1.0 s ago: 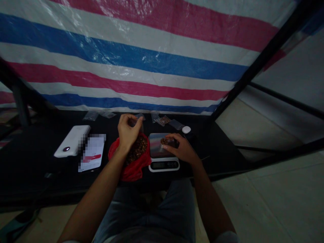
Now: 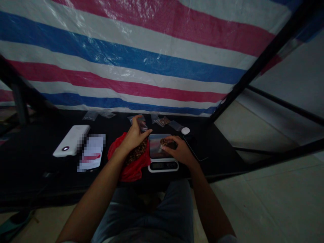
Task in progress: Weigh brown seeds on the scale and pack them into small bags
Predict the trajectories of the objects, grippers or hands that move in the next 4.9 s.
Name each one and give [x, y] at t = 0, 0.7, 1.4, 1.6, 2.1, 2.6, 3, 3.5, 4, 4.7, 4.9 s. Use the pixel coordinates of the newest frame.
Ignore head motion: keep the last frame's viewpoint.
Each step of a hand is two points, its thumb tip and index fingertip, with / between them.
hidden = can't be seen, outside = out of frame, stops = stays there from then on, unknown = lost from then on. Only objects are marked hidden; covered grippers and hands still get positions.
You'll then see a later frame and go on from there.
small clear plastic vial: [163, 144] [157, 126] [153, 123] [152, 122] [160, 141] [159, 143] stops
small clear zip bag: [143, 125] [151, 129] [150, 129] [149, 128] [144, 124] [146, 127] [152, 127] [150, 126] [150, 129] stops
left hand: [151, 130]/[143, 117] [157, 137]/[152, 120] [157, 135]/[150, 118] [156, 133]/[148, 117] [152, 128]/[140, 111] [153, 134]/[143, 111] [151, 124]/[153, 123] [149, 122]/[150, 123] stops
right hand: [163, 147]/[164, 140] [158, 131]/[154, 124] [151, 129]/[148, 127] [151, 126]/[148, 122] [160, 145]/[159, 137] [149, 132]/[149, 135] [158, 121]/[157, 123] [156, 124]/[156, 126] [155, 126]/[154, 128] [149, 123]/[149, 125] [149, 122]/[151, 125]

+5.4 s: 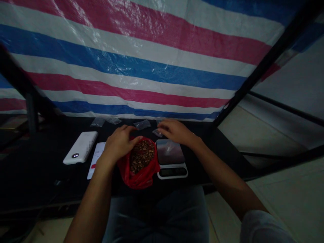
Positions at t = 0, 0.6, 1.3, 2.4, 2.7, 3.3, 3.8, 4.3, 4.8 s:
red plastic bag of brown seeds: [139, 162] [138, 148] [140, 150] [139, 148] stops
left hand: [142, 137]/[139, 133] [133, 127]/[137, 128] [140, 135]/[147, 137] [144, 145]/[149, 143] [142, 150]/[149, 146] [144, 147]/[147, 148] [146, 146]/[148, 147] [150, 144]/[151, 144] [167, 141]/[167, 140]
right hand: [159, 131]/[158, 131] [155, 158]/[152, 159] [143, 153]/[140, 149] [163, 137]/[161, 140] [175, 141]/[173, 146] [169, 144]/[167, 144] [169, 146]/[166, 144] [170, 142]/[166, 146] [174, 123]/[172, 123]

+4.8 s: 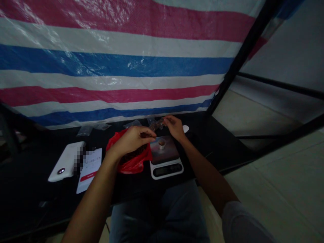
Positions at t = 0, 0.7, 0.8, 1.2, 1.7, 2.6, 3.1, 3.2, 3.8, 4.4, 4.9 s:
left hand: [155, 140]/[156, 139] [166, 144]/[168, 146] [166, 144]/[169, 146] [166, 139]/[170, 139] [158, 153]/[158, 147] [154, 151]/[160, 154] [159, 152]/[159, 153] [160, 153]/[160, 152] [159, 151]/[161, 154] [163, 140]/[166, 141] [154, 151]/[155, 152]
right hand: [164, 119]/[162, 119] [164, 124]/[162, 125] [164, 124]/[162, 125] [163, 125]/[161, 127] [163, 126]/[161, 128] [162, 127]/[161, 130] stops

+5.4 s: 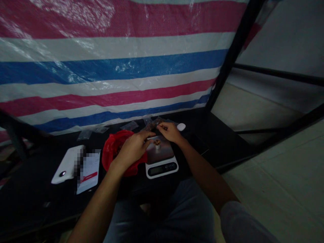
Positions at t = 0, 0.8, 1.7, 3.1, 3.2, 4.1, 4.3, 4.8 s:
left hand: [152, 139]/[156, 136] [128, 153]/[132, 155] [159, 141]/[162, 142] [153, 139]/[157, 130] [151, 138]/[155, 130] [159, 147]/[153, 148] [157, 145]/[152, 146] [154, 145]/[152, 146]
right hand: [157, 127]/[158, 131] [159, 125]/[159, 128] [158, 125]/[158, 129] [157, 140]/[156, 139] [158, 137]/[157, 137] [160, 139]/[157, 139] [163, 143]/[162, 143] [160, 140]/[158, 139]

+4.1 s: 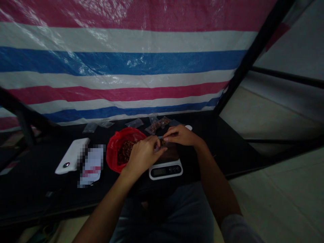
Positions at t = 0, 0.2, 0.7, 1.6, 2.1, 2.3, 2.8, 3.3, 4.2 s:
small clear zip bag: [175, 123] [175, 123] [175, 123] [175, 123] [175, 123] [175, 123] [175, 123] [144, 119] [132, 127]
left hand: [164, 148]/[158, 148] [162, 146]/[158, 146] [159, 145]/[158, 146] [135, 151]/[139, 152] [136, 149]/[141, 149] [139, 144]/[142, 143] [143, 130]/[146, 129] [153, 137]/[151, 125] [143, 125]/[143, 126]
right hand: [166, 140]/[163, 139] [169, 144]/[167, 144] [167, 141]/[164, 139] [173, 125]/[172, 125] [173, 129]/[174, 127] [175, 127]/[175, 127] [177, 125]/[183, 119] [160, 127]/[163, 117] [162, 149]/[161, 140]

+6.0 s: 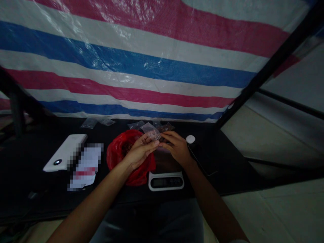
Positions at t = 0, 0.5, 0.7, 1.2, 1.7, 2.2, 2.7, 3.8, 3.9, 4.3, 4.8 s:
small clear plastic vial: [163, 140] [164, 141] [164, 143] [165, 143] [165, 143] [164, 144] [167, 135] [167, 140] [167, 140] [175, 133] [169, 145]
small clear zip bag: [151, 132] [153, 132] [151, 131] [150, 132] [151, 131] [149, 134] [156, 133] [158, 142] [158, 142] [157, 140] [154, 131]
left hand: [160, 142]/[156, 133] [160, 144]/[159, 134] [159, 142]/[158, 133] [158, 144]/[157, 136] [158, 141]/[156, 133] [155, 137]/[155, 136] [147, 129]/[149, 129] [163, 148]/[162, 138] [162, 148]/[162, 138] [161, 145]/[161, 137] [156, 135]/[154, 131]
right hand: [159, 144]/[158, 136] [158, 147]/[159, 140] [158, 152]/[158, 136] [158, 150]/[156, 136] [159, 146]/[157, 135] [157, 146]/[155, 132] [166, 139]/[165, 126] [165, 142]/[163, 137] [164, 142]/[164, 138] [178, 132]/[177, 130] [161, 153]/[162, 144]

